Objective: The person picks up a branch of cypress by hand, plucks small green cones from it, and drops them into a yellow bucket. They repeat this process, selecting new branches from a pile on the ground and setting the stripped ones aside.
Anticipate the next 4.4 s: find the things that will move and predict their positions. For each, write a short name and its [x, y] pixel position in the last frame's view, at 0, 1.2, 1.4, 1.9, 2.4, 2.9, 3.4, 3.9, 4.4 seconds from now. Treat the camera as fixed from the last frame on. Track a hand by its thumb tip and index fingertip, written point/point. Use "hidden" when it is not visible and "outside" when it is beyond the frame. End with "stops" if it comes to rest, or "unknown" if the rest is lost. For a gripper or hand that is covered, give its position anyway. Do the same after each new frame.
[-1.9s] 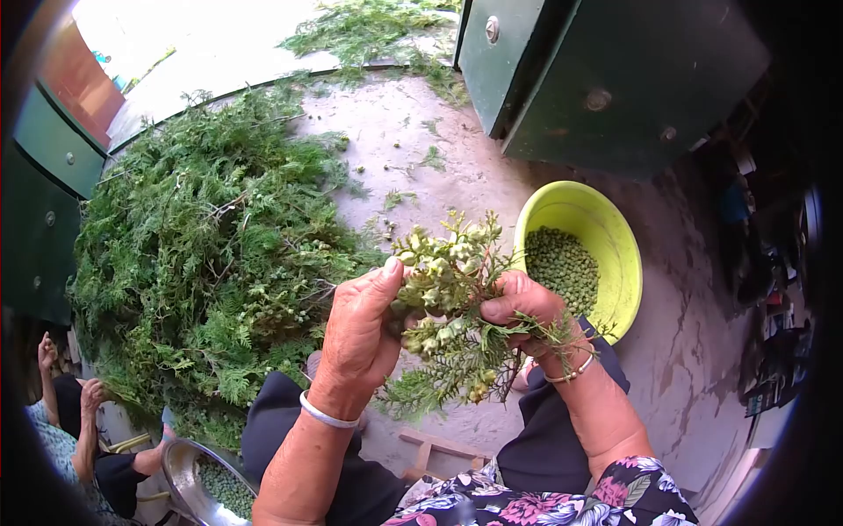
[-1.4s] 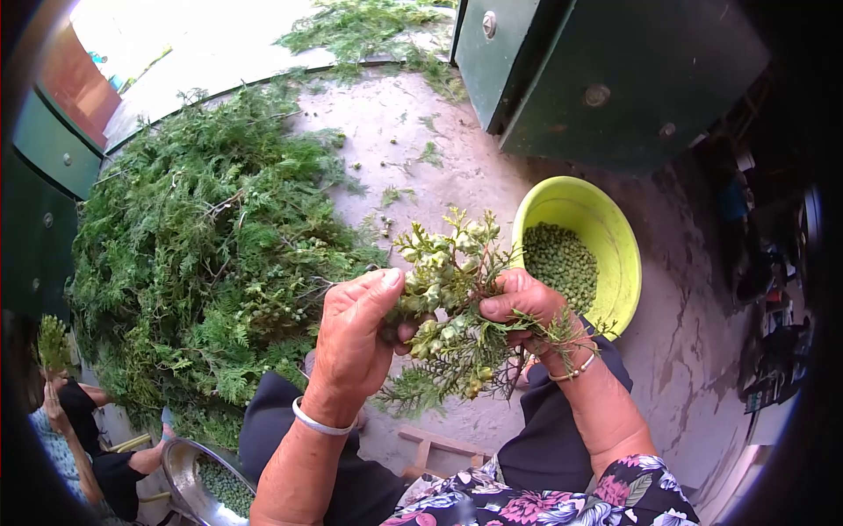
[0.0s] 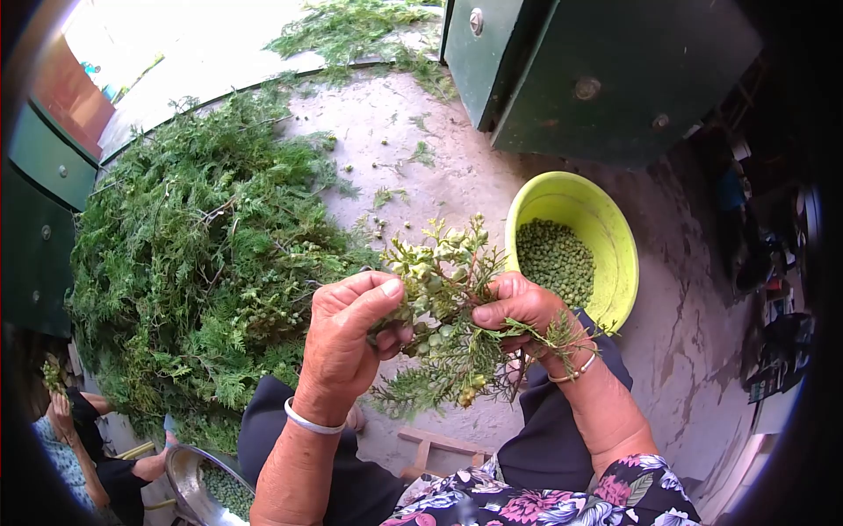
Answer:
cypress branch with green cones: [450, 308] [453, 308] [447, 313] [460, 307] [438, 314] [440, 320] [438, 322] [441, 324] [446, 328]
handful of small green cones: [382, 329] [383, 336] [377, 328] [363, 308] hidden hidden hidden hidden hidden
left hand: [396, 282]/[405, 290] [406, 297]/[397, 282] [393, 291]/[383, 276] [369, 281]/[376, 274] [409, 313]/[412, 305] [429, 318]/[430, 302] [420, 321]/[424, 312] [429, 328]/[432, 311] [421, 327]/[424, 321]
right hand: [476, 318]/[467, 313] [476, 307]/[472, 311] [466, 315]/[465, 322] [481, 308]/[483, 311] [462, 313]/[447, 311] [454, 326]/[443, 325] [454, 328]/[443, 327] [460, 331]/[447, 331] [463, 337]/[453, 337]

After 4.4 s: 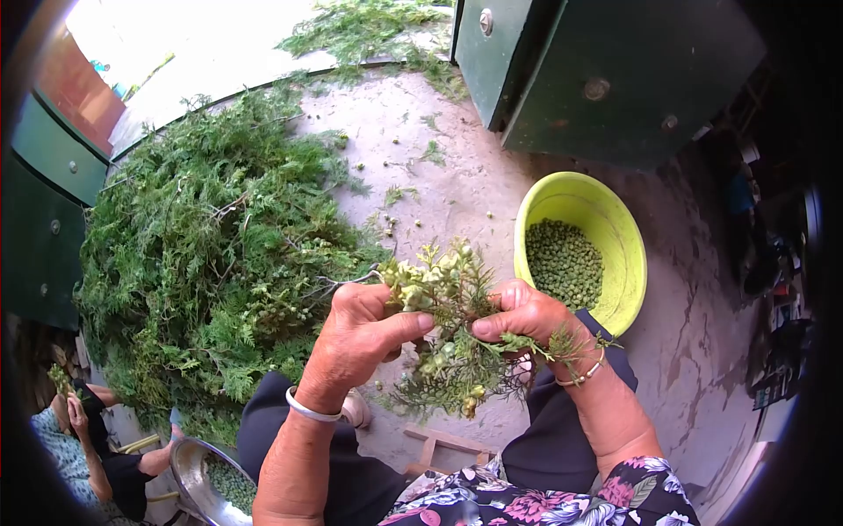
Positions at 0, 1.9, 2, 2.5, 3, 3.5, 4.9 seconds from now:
cypress branch with green cones: [454, 322] [537, 366] [539, 340] [461, 274] [425, 286] [447, 284] [443, 290]
left hand: [430, 320]/[433, 314] [689, 177]/[677, 185] [676, 165]/[666, 175] [390, 243]/[395, 243] [375, 261]/[375, 249] [381, 248]/[383, 250] [313, 239]/[335, 239]
right hand: [471, 330]/[461, 332] [502, 297]/[504, 292] [517, 278]/[511, 278] [479, 269]/[466, 289] [440, 288]/[424, 288] [462, 291]/[446, 285] [462, 301]/[446, 296]

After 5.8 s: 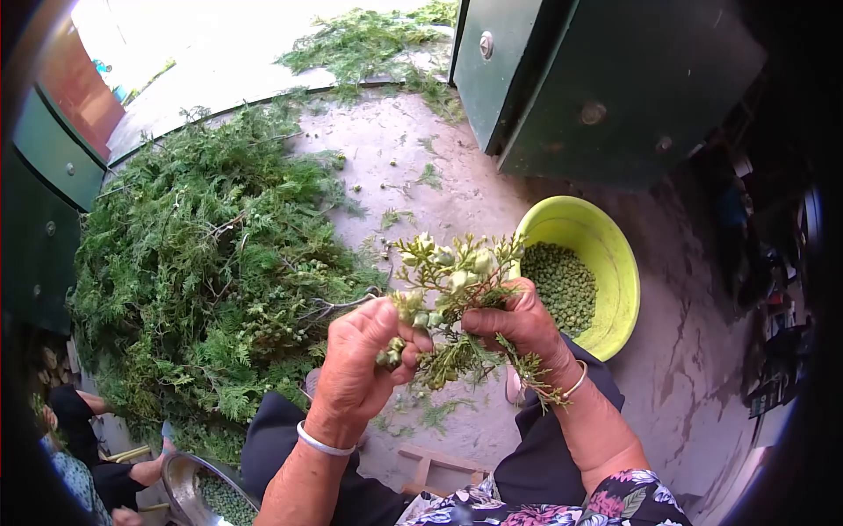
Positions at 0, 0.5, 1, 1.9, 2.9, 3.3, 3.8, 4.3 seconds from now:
cypress branch with green cones: [458, 305] [461, 312] [482, 313] [480, 308] [465, 310] [479, 304] [474, 300] [469, 311]
handful of small green cones: [391, 352] [413, 342] [364, 322] [412, 345] [370, 334] [354, 329] [387, 335] [418, 339]
left hand: [401, 311]/[416, 309] [452, 353]/[431, 329] [381, 324]/[371, 324] [396, 290]/[441, 310] [424, 343]/[415, 327] [357, 289]/[370, 306] [442, 339]/[445, 327] [459, 335]/[454, 326]
right hand: [464, 323]/[451, 303] [468, 330]/[458, 317] [491, 323]/[481, 310] [482, 315]/[473, 308] [475, 325]/[460, 309] [490, 311]/[489, 305] [480, 312]/[470, 306] [474, 331]/[456, 314]

